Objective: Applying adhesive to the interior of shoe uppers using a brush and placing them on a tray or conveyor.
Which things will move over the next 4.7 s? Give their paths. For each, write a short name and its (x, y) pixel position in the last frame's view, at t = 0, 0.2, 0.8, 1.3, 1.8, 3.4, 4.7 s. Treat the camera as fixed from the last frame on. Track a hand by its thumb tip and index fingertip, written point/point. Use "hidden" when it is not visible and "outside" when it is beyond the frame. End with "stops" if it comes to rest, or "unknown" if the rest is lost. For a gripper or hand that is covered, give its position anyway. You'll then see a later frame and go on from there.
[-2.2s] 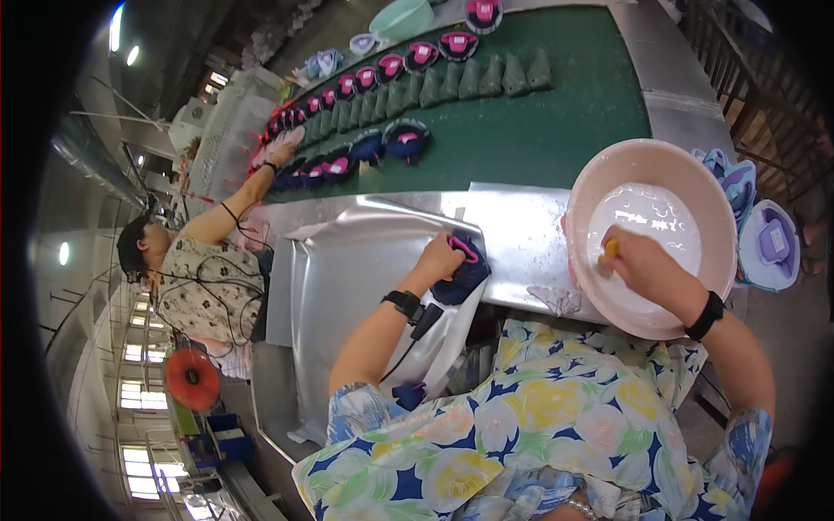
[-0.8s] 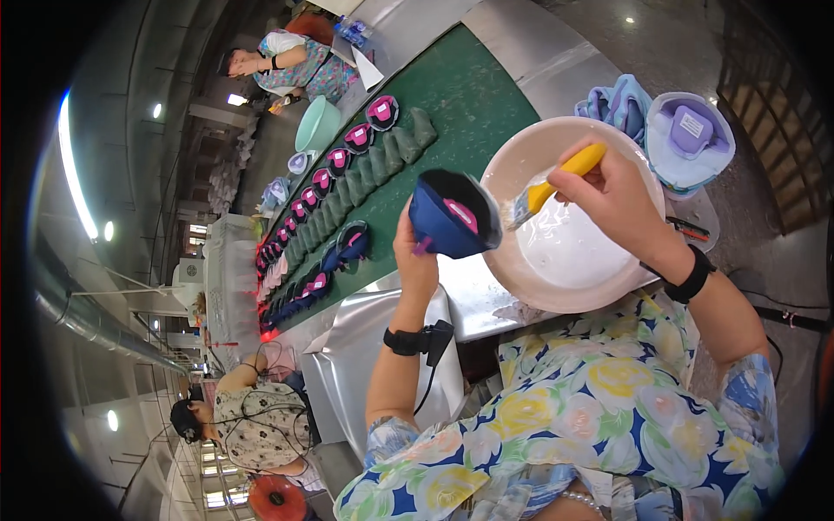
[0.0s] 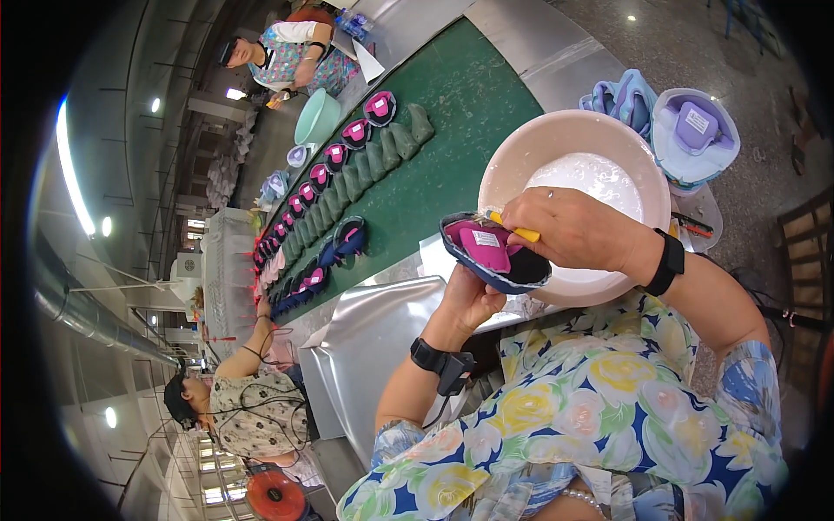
yellow-handled brush: (511, 225) (512, 226) (514, 224) (523, 194) (577, 214) (515, 256) (530, 199)
navy and pink shoe upper: (494, 253) (493, 252) (477, 246) (464, 237) (371, 218) (343, 237) (343, 237)
navy and pink shoe upper: hidden hidden hidden hidden hidden (416, 335) (451, 220)
left hand: (478, 237)/(507, 238) (474, 239)/(496, 240) (441, 235)/(461, 216) (438, 230)/(446, 209) (374, 235)/(361, 225) (399, 328)/(395, 334) (430, 246)/(409, 218)
right hand: (523, 237)/(514, 223) (522, 239)/(514, 223) (528, 240)/(518, 223) (520, 203)/(530, 186) (586, 196)/(590, 188) (518, 258)/(516, 243) (525, 185)/(543, 176)

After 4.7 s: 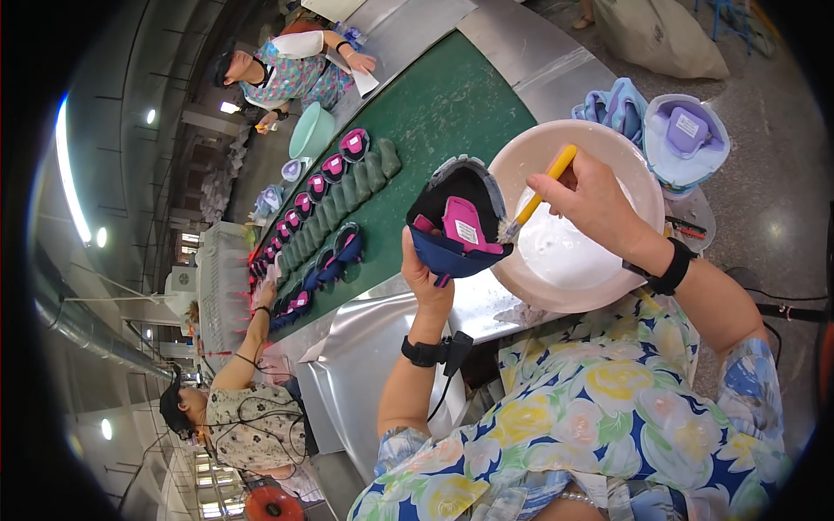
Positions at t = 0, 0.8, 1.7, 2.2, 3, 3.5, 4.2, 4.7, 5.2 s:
yellow-handled brush: (538, 195) (507, 231) (531, 212) (514, 252) (524, 186) (566, 196) (596, 187) (614, 185) (616, 188)
navy and pink shoe upper: (459, 221) (502, 271) (472, 256) (439, 236) (416, 239) (345, 243) stops
left hand: (440, 246)/(419, 219) (488, 247)/(520, 247) (449, 239)/(462, 219) (436, 243)/(405, 220) (415, 247)/(423, 242) (366, 262)/(351, 263) (520, 221)/(517, 209) (549, 218)/(547, 209) (559, 220)/(555, 211)
right hand: (534, 181)/(549, 174) (517, 249)/(507, 230) (534, 225)/(529, 207) (526, 256)/(523, 234) (546, 186)/(536, 172) (582, 174)/(580, 172) (630, 166)/(615, 168) (658, 183)/(651, 165) (653, 187)/(650, 169)

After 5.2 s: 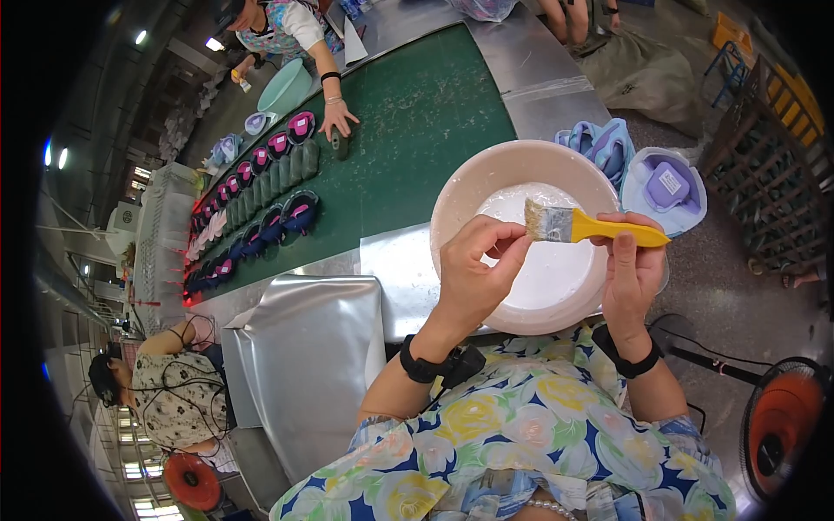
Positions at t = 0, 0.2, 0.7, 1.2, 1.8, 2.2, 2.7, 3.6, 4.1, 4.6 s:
yellow-handled brush: (590, 227) (577, 230) (562, 212) (593, 206) (592, 237) (599, 244) (574, 265) (602, 225) (606, 235) (576, 240)
left hand: (525, 243)/(523, 233) (516, 236)/(514, 230) (497, 190)/(492, 182) (360, 213)/(359, 213) (417, 203)/(416, 191) (493, 254)/(493, 246) (499, 255)/(506, 240) (368, 234)/(366, 228) (380, 223)/(378, 217) (536, 240)/(541, 233)
right hand: (628, 235)/(629, 217) (601, 243)/(611, 225) (565, 235)/(589, 216) (628, 214)/(608, 213) (615, 226)/(598, 220) (616, 242)/(620, 220) (570, 274)/(596, 253) (633, 215)/(620, 211) (619, 222)/(602, 220) (598, 228)/(582, 228)

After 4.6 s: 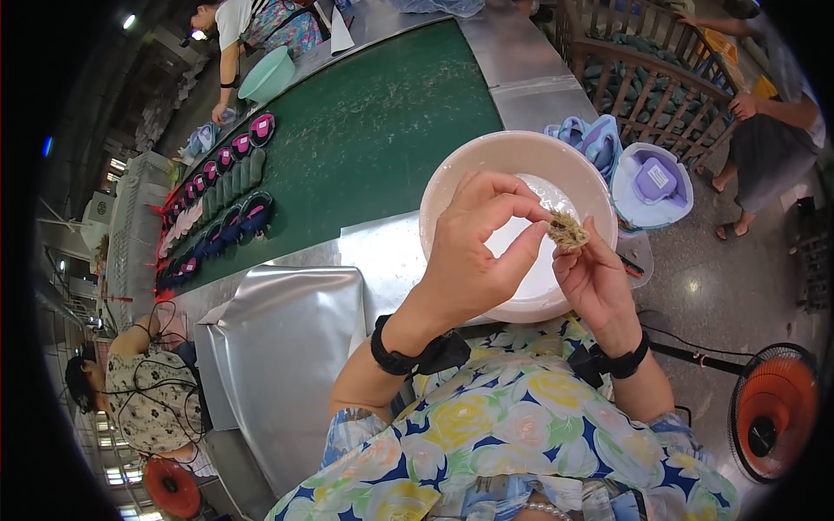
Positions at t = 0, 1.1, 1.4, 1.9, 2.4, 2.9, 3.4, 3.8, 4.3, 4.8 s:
yellow-handled brush: (568, 232) (556, 242) (556, 242) (556, 243) (558, 246) (541, 234) (572, 227) (569, 232) (572, 245) (573, 249)
left hand: (536, 228)/(543, 221) (514, 244)/(517, 236) (514, 238)/(518, 230) (510, 239)/(510, 228) (509, 247)/(510, 240) (481, 230)/(482, 224) (329, 230)/(332, 230) (327, 245)/(325, 231) (357, 245)/(361, 242) (433, 309)/(430, 294)
right hand: (591, 221)/(574, 220) (583, 229)/(567, 232) (581, 228)/(567, 228) (582, 228)/(568, 227) (584, 230)/(569, 232) (569, 226)/(555, 225) (599, 220)/(585, 227) (591, 221)/(577, 224) (598, 237)/(584, 228) (594, 241)/(581, 232)

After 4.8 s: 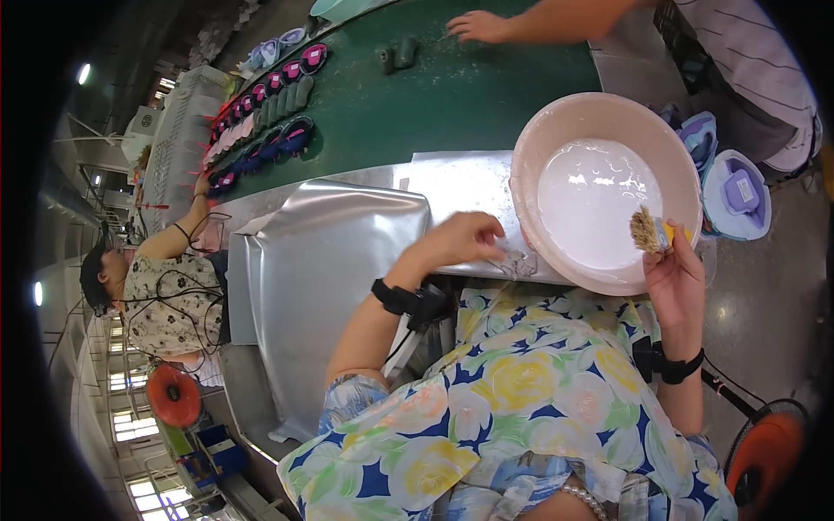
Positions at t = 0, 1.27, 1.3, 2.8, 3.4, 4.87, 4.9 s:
yellow-handled brush: (658, 232) (660, 257) (659, 256) (554, 168) (550, 145) hidden hidden
left hand: (500, 255)/(499, 239) (466, 188)/(461, 183) (467, 188)/(461, 185) (563, 214)/(573, 222) (561, 185)/(573, 199) (274, 156)/(285, 160) (274, 156)/(285, 160)
right hand: (680, 231)/(670, 217) (685, 253)/(677, 246) (684, 253)/(676, 246) (660, 379)/(664, 371) (686, 357)/(692, 347) (433, 53)/(420, 56) (437, 55)/(425, 56)

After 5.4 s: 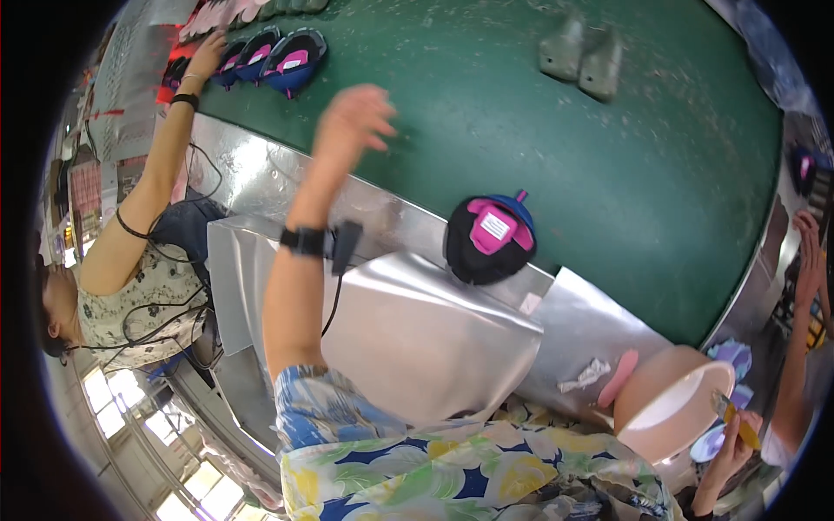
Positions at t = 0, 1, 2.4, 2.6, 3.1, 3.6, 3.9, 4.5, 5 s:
yellow-handled brush: (738, 422) (638, 405) (684, 452) (686, 460) (661, 480) (682, 470) (670, 471) (673, 445) (674, 443)
navy and pink shoe upper: (490, 238) (578, 314) (682, 451) (682, 433) (628, 437) (636, 434) (645, 436) (502, 230) (331, 89)
left hand: (376, 115)/(378, 96) (579, 294)/(591, 268) (671, 429)/(694, 440) (673, 414)/(693, 417) (638, 412)/(640, 421) (656, 419)/(660, 396) (655, 430)/(667, 394) (478, 233)/(487, 209) (440, 102)/(447, 102)
right hand: (735, 425)/(733, 425) (634, 411)/(640, 402) (693, 457)/(687, 443) (690, 466)/(690, 452) (651, 484)/(662, 478) (671, 476)/(681, 468) (664, 475)/(674, 466) (683, 450)/(683, 446) (683, 448)/(683, 444)

